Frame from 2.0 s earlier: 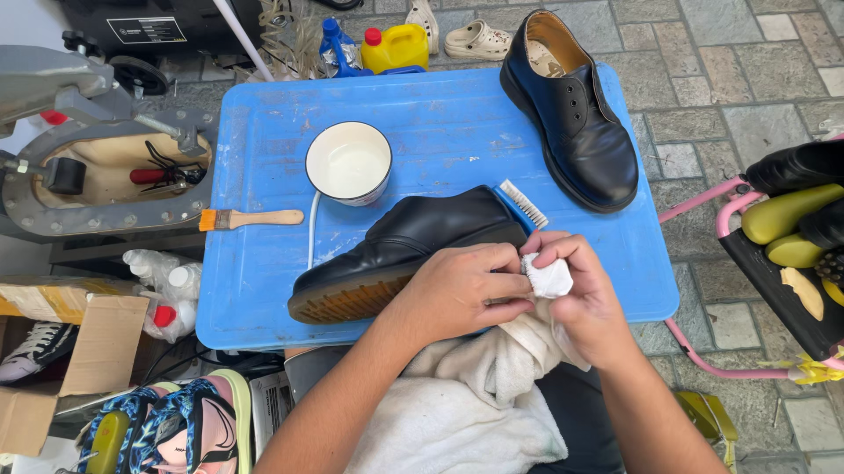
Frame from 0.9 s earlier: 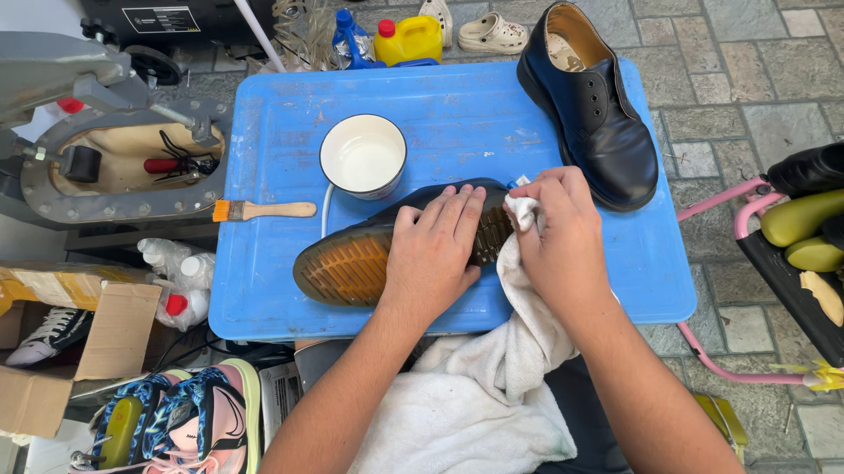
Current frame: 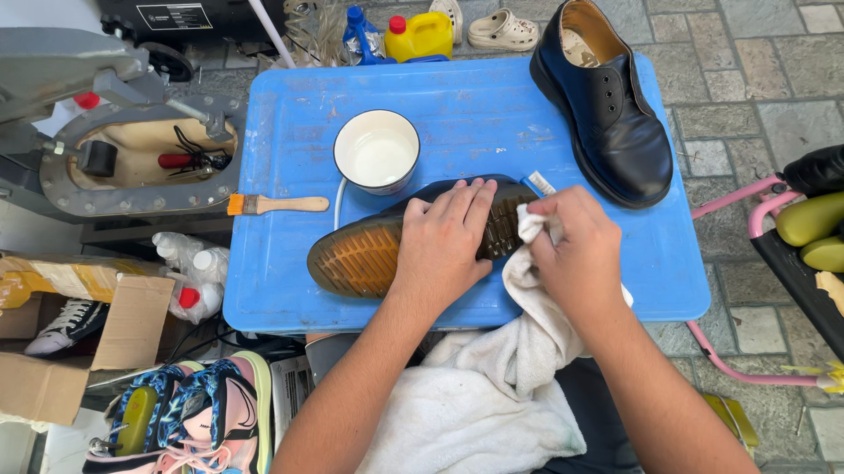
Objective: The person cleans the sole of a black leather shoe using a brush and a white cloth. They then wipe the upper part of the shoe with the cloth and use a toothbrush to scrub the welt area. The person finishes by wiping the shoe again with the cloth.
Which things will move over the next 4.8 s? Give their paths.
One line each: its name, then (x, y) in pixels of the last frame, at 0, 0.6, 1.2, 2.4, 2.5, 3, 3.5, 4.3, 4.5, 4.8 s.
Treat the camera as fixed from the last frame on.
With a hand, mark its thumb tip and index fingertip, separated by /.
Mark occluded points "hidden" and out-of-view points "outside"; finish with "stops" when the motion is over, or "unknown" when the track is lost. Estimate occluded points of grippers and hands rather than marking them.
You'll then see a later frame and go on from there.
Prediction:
left hand: (482, 261)/(489, 182) (482, 260)/(488, 180) (483, 256)/(488, 177) (485, 227)/(464, 136) (495, 242)/(457, 138) (496, 230)/(473, 133) (502, 245)/(461, 137) (487, 223)/(467, 130) (491, 251)/(463, 134) (479, 227)/(463, 125)
right hand: (535, 224)/(538, 210) (537, 208)/(543, 197) (525, 223)/(528, 210) (493, 212)/(493, 202) (497, 236)/(495, 222) (508, 207)/(503, 199) (502, 234)/(502, 224) (501, 213)/(498, 202) (532, 227)/(533, 214) (501, 245)/(502, 234)

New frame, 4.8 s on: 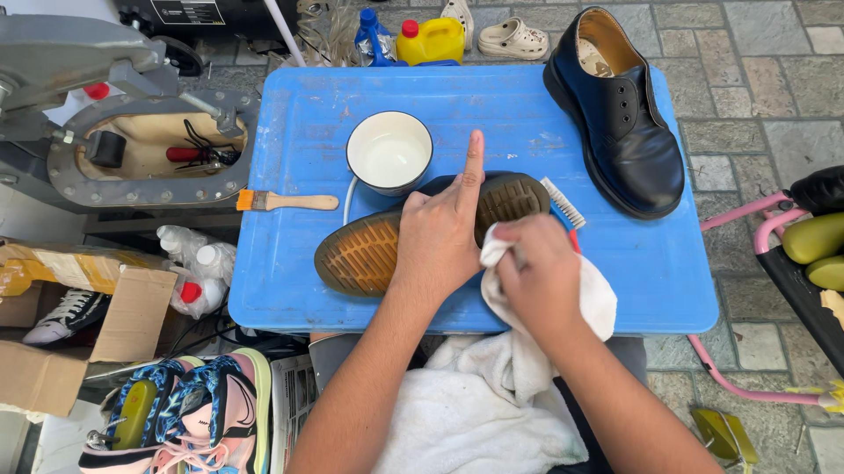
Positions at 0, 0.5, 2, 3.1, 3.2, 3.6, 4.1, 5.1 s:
black leather shoe with amber sole: (431, 234) (423, 236) (428, 236) (446, 238) (446, 237) (449, 239) (450, 241) (448, 225)
white cloth: (501, 379) (493, 380) (504, 353) (488, 411) stops
blue scrub brush with red handle: (566, 216) (566, 216) (566, 216) (577, 237) (574, 220) (471, 148) (372, 150) (481, 245)
left hand: (480, 230)/(469, 128) (493, 267)/(486, 166) (459, 416)/(456, 367) (448, 302)/(425, 215) (451, 302)/(420, 210) (454, 299)/(415, 211) (450, 304)/(415, 212) (446, 290)/(398, 211)
right hand: (502, 248)/(504, 237) (538, 222)/(545, 209) (540, 229)/(515, 210) (556, 261)/(577, 237) (575, 245)/(585, 218) (492, 169)/(506, 141) (403, 166)/(406, 143) (489, 271)/(497, 240)

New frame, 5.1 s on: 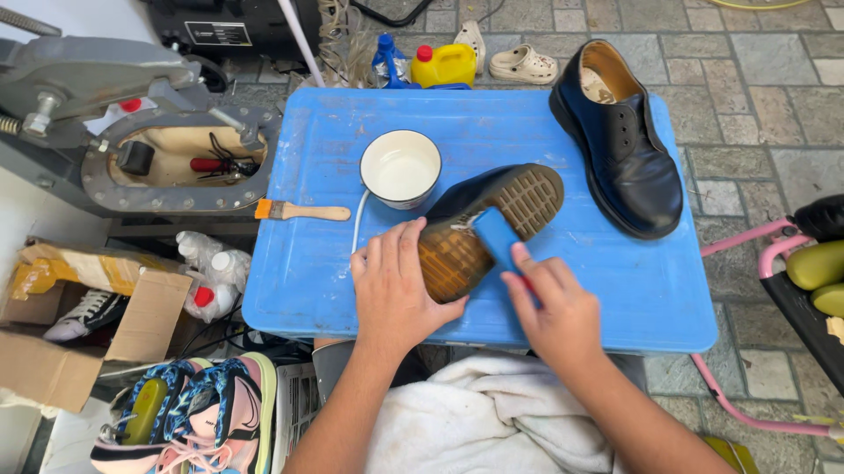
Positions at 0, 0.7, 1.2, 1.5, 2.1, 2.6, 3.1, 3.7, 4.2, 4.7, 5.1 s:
blue scrub brush with red handle: (509, 253) (525, 258) (512, 271) (479, 251) (477, 249) (519, 262) (515, 271) (525, 236) (529, 255) (530, 247) (492, 201)
left hand: (463, 300)/(420, 221) (465, 297)/(418, 221) (471, 299)/(426, 222) (474, 297)/(405, 208) (472, 292)/(383, 201) (473, 295)/(385, 197) (468, 290)/(415, 211) (465, 289)/(413, 215) (470, 291)/(421, 218) stops
right hand: (506, 283)/(514, 252) (522, 281)/(530, 252) (511, 290)/(516, 260) (485, 280)/(488, 248) (482, 279)/(484, 248) (533, 288)/(525, 254) (524, 292)/(529, 261) (526, 258)/(530, 231) (528, 277)/(533, 249) (529, 276)/(536, 248) (496, 231)/(497, 206)

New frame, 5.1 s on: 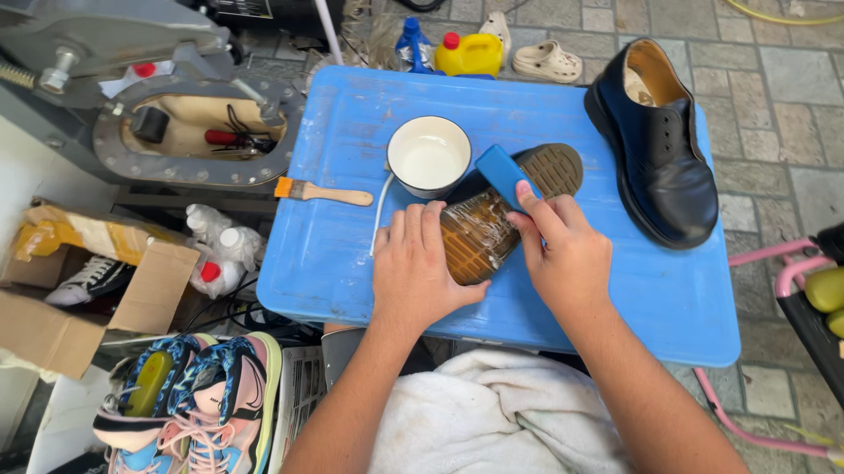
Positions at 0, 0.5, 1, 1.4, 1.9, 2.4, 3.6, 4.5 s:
blue scrub brush with red handle: (516, 190) (520, 199) (529, 225) (523, 242) (526, 258) (511, 246) (524, 264) (535, 218)
left hand: (484, 285)/(440, 204) (484, 283)/(446, 203) (486, 285)/(447, 203) (484, 283)/(445, 200) (482, 281)/(422, 197) (486, 277)/(428, 199) (488, 284)/(444, 204) (484, 285)/(449, 206)
right hand: (516, 221)/(521, 195) (515, 220)/(527, 192) (523, 247)/(535, 220) (517, 263)/(526, 232) (520, 279)/(529, 246) (512, 272)/(520, 242) (522, 288)/(530, 257) (529, 239)/(540, 214)

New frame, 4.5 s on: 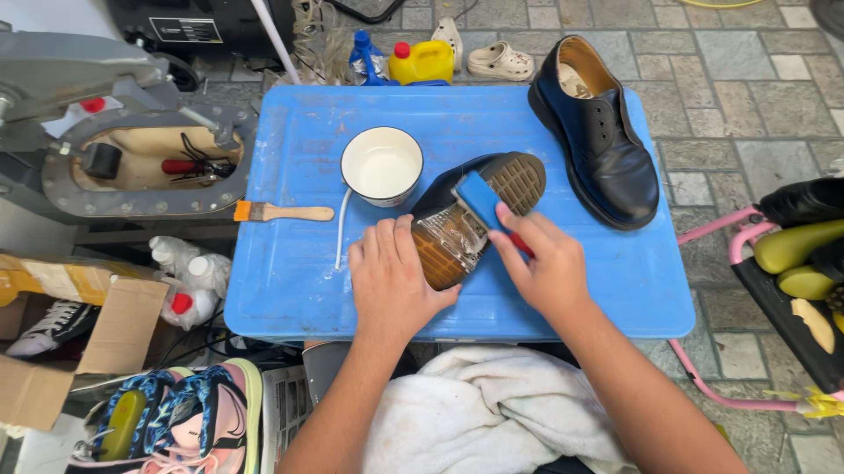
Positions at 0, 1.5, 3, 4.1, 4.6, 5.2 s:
blue scrub brush with red handle: (494, 215) (505, 253) (514, 240) (489, 259) (506, 253) (517, 227)
right hand: (492, 236)/(498, 211) (502, 273)/(507, 242) (515, 262)/(518, 231) (491, 283)/(491, 253) (506, 276)/(509, 244) (514, 249)/(518, 222)

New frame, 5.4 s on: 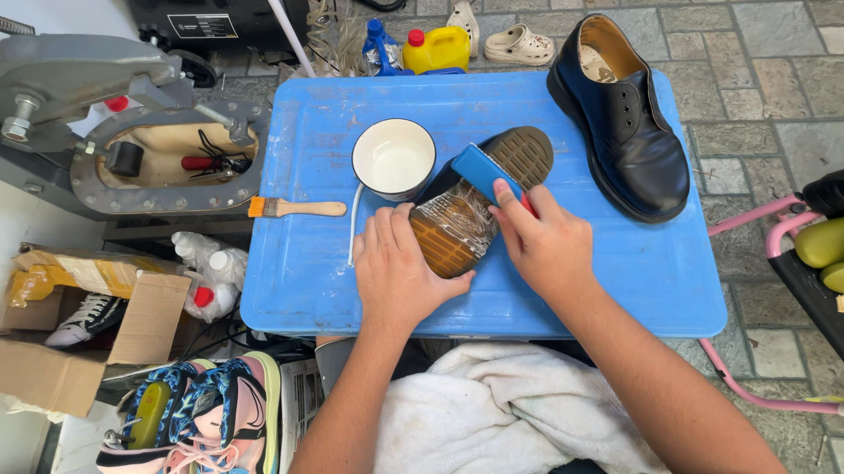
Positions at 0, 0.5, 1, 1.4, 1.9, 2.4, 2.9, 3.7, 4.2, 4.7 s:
white cloth: (508, 409) (508, 409) (508, 409) (508, 409) (508, 409) (508, 409) (509, 410) (470, 354) (478, 368) (478, 364)
blue scrub brush with red handle: (498, 184) (501, 193) (484, 224) (529, 261) (607, 215) (598, 238) stops
left hand: (468, 274)/(411, 206) (472, 276)/(415, 206) (472, 278)/(417, 206) (464, 275)/(402, 204) (459, 279)/(395, 211) (458, 283)/(397, 211) (460, 284)/(398, 209) (446, 264)/(405, 207) (456, 286)/(407, 211) (454, 261)/(413, 210)
right hand: (496, 215)/(497, 188) (502, 218)/(508, 192) (487, 248)/(495, 217) (547, 284)/(544, 255) (619, 246)/(625, 219) (617, 303)/(637, 280) (624, 443)/(648, 401) (447, 253)/(469, 192) (510, 283)/(519, 232) (448, 242)/(448, 208)

